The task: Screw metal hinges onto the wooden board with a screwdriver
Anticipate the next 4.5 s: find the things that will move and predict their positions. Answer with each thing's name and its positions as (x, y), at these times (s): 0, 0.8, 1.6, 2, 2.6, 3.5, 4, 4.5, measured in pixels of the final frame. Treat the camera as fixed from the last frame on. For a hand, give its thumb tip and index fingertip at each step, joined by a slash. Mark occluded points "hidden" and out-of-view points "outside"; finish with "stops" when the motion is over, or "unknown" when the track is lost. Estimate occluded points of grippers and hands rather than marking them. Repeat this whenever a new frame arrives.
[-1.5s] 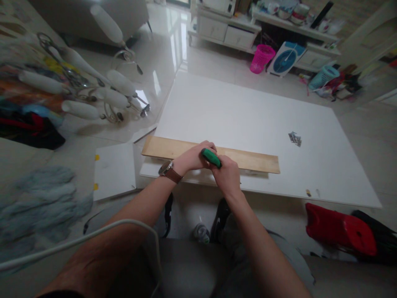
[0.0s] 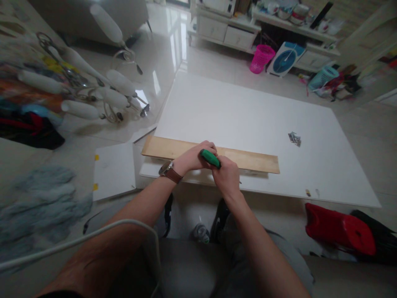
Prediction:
green-handled screwdriver: (213, 161) (212, 160) (212, 161) (216, 159) (248, 162) (242, 176) (240, 174) (254, 159)
small metal hinge: hidden hidden hidden hidden (218, 168) (219, 163) (222, 156) (230, 151)
left hand: (213, 166)/(213, 164) (213, 166)/(214, 164) (214, 167)/(214, 163) (213, 167)/(215, 161) (214, 166)/(215, 166) (216, 160)/(215, 164) (217, 154)/(217, 157) (229, 152)/(223, 154)
right hand: (215, 164)/(212, 162) (214, 164)/(211, 162) (218, 166)/(210, 160) (220, 164)/(212, 159) (240, 164)/(241, 167) (245, 180)/(241, 178) (241, 178)/(237, 176) (240, 156)/(238, 157)

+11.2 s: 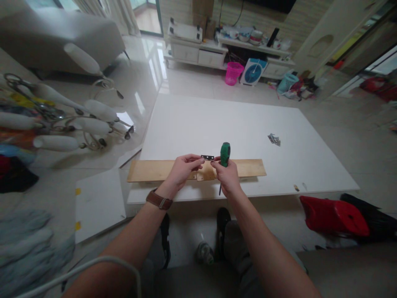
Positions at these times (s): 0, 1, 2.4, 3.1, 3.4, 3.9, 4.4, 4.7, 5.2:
left hand: (208, 160)/(202, 160) (209, 164)/(205, 158) (212, 168)/(210, 167) (212, 164)/(214, 168) (215, 168)/(218, 165) (213, 165)/(217, 165) (213, 165)/(216, 164) (213, 165)/(215, 162) (213, 163)/(213, 161)

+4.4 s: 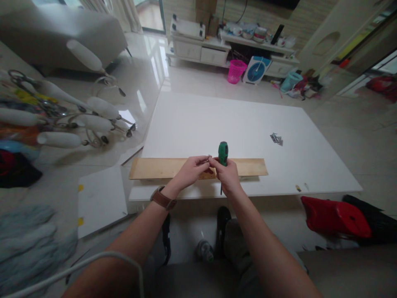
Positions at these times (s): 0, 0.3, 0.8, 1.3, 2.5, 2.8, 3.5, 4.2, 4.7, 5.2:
left hand: (215, 164)/(218, 163) (215, 163)/(217, 161) (215, 162)/(215, 160) (215, 163)/(215, 161) (208, 159)/(208, 156) (209, 161)/(209, 160) (213, 165)/(212, 160) (210, 160)/(209, 158) stops

